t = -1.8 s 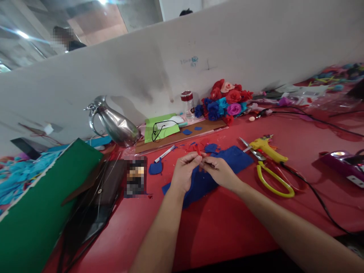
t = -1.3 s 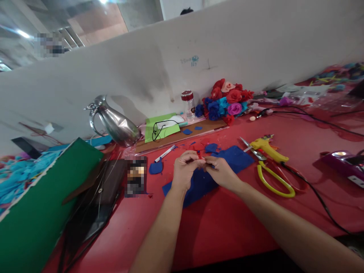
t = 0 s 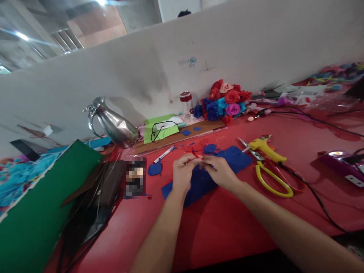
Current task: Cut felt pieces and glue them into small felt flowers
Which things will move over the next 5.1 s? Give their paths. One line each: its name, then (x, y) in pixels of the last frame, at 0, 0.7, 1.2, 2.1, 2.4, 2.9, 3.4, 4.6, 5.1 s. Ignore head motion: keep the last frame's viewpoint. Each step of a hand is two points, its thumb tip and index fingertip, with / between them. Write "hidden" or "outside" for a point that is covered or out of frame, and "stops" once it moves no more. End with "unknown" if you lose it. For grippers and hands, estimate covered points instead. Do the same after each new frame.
small red felt piece: (200, 157) (199, 155) (201, 157) (184, 147) (189, 150) (170, 147) (178, 145) (178, 146) (175, 148)
tiny blue felt scrap: hidden hidden hidden hidden hidden (200, 161) (200, 161) (200, 161) (207, 148)
left hand: (203, 158)/(201, 164) (203, 157)/(202, 159) (203, 158)/(204, 161) (185, 151)/(186, 152) (187, 153)/(191, 155) (175, 147)/(176, 153) (184, 151)/(184, 151) (183, 150)/(185, 151) (179, 151)/(181, 151)
right hand: (203, 164)/(200, 172) (201, 161)/(196, 167) (203, 161)/(200, 168) (201, 169)/(198, 166) (203, 166)/(200, 165) (211, 159)/(206, 159) (208, 161)/(203, 162) (205, 164)/(200, 165) (190, 168)/(191, 165)

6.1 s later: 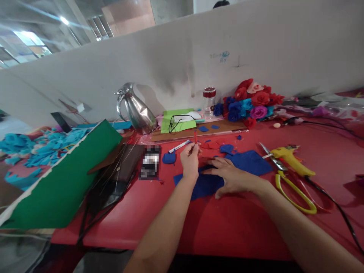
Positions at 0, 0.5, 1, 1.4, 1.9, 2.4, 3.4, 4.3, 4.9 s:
small red felt piece: (196, 139) (193, 137) (205, 140) (202, 140) (214, 147) (217, 148) (223, 147) (214, 148) (214, 147)
long blue felt sheet: (222, 174) (228, 159) (225, 153) stops
left hand: (198, 144)/(200, 145) (195, 143)/(198, 144) (206, 146)/(209, 148) (206, 146)/(208, 147) (217, 151)/(219, 153) (222, 153)/(218, 160) (206, 148)/(205, 145) (220, 153)/(215, 154) (218, 152)/(214, 151)
right hand: (214, 195)/(202, 172) (219, 163)/(219, 154) (219, 153)/(216, 152) (225, 154)/(220, 154) (232, 168)/(225, 171) (221, 154)/(217, 152) (224, 148)/(223, 151) (216, 155)/(218, 159) (217, 153)/(217, 156)

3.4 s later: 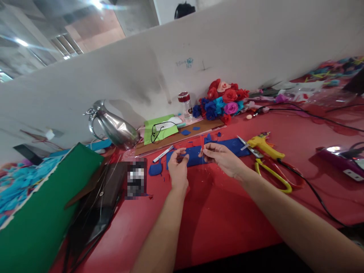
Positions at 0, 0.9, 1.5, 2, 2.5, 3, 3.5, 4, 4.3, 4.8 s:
small red felt piece: (201, 149) (194, 152) (194, 151) (192, 151) (181, 146) (191, 150) (190, 151) (162, 145) (171, 144) (189, 148)
left hand: (188, 153)/(187, 150) (199, 156)/(196, 157) (198, 155)/(196, 154) (196, 154)/(195, 157) (188, 150)/(185, 154) (196, 153)/(192, 155) (195, 153)/(191, 155) (171, 146)/(168, 150) (180, 148)/(177, 152) (195, 153)/(192, 155)
right hand: (202, 150)/(203, 153) (196, 158)/(199, 162) (198, 156)/(199, 158) (199, 157)/(197, 160) (202, 161)/(197, 165) (198, 158)/(197, 159) (195, 160)/(200, 167) (200, 165)/(198, 170) (207, 152)/(204, 156) (203, 149)/(203, 153)

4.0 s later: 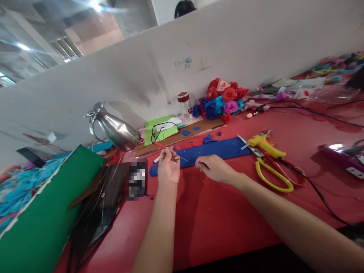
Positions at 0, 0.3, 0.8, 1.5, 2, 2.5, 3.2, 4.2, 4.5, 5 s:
small red felt piece: (162, 146) (171, 145) (188, 148) (201, 155) (200, 153) (200, 153) (197, 151) (190, 147) stops
left hand: (171, 147)/(168, 151) (180, 149)/(177, 153) (194, 153)/(192, 155) (195, 157)/(199, 160) (196, 158)/(199, 159) (198, 159)/(200, 159) (199, 157)/(198, 160) (194, 153)/(193, 155) stops
right hand: (200, 165)/(198, 170) (207, 152)/(204, 156) (203, 149)/(203, 152) (198, 159)/(196, 157) (199, 157)/(198, 159) (199, 157)/(199, 159) (197, 157)/(198, 157) (196, 160)/(194, 158) stops

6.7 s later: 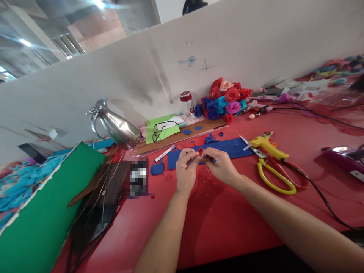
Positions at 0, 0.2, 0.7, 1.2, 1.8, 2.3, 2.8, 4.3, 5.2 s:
small red felt piece: (200, 152) (200, 152) (198, 150) (187, 146) (188, 147) (193, 149) (194, 151) (196, 151) (190, 148)
yellow hot glue gun: (267, 145) (267, 145) (267, 145) (267, 145) (267, 145) (267, 145) (267, 145) (288, 130) (221, 149)
left hand: (202, 155)/(203, 157) (202, 155)/(203, 158) (201, 154)/(200, 160) (193, 151)/(191, 156) (194, 152)/(191, 154) (196, 155)/(196, 155) (196, 155)/(197, 155) (198, 155)/(198, 155) (192, 154)/(189, 154)
right hand: (202, 157)/(202, 162) (203, 157)/(201, 162) (200, 157)/(199, 161) (198, 158)/(196, 162) (202, 151)/(200, 155) (240, 161)/(235, 162) (265, 165)/(261, 162) (275, 139)/(282, 145) (210, 157)/(217, 162)

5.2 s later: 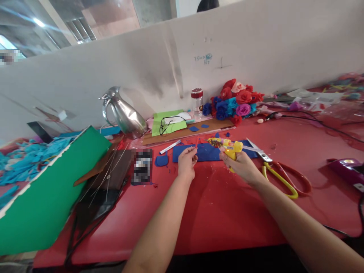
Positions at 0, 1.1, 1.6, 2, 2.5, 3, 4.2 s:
yellow hot glue gun: (229, 147) (222, 152) (222, 152) (222, 152) (223, 152) (223, 152) (234, 150)
right hand: (218, 154)/(223, 160) (214, 159)/(212, 156) (214, 158)/(212, 155) (214, 159)/(213, 156) (215, 158)/(215, 157) (215, 159)/(214, 157) (237, 155)/(239, 149)

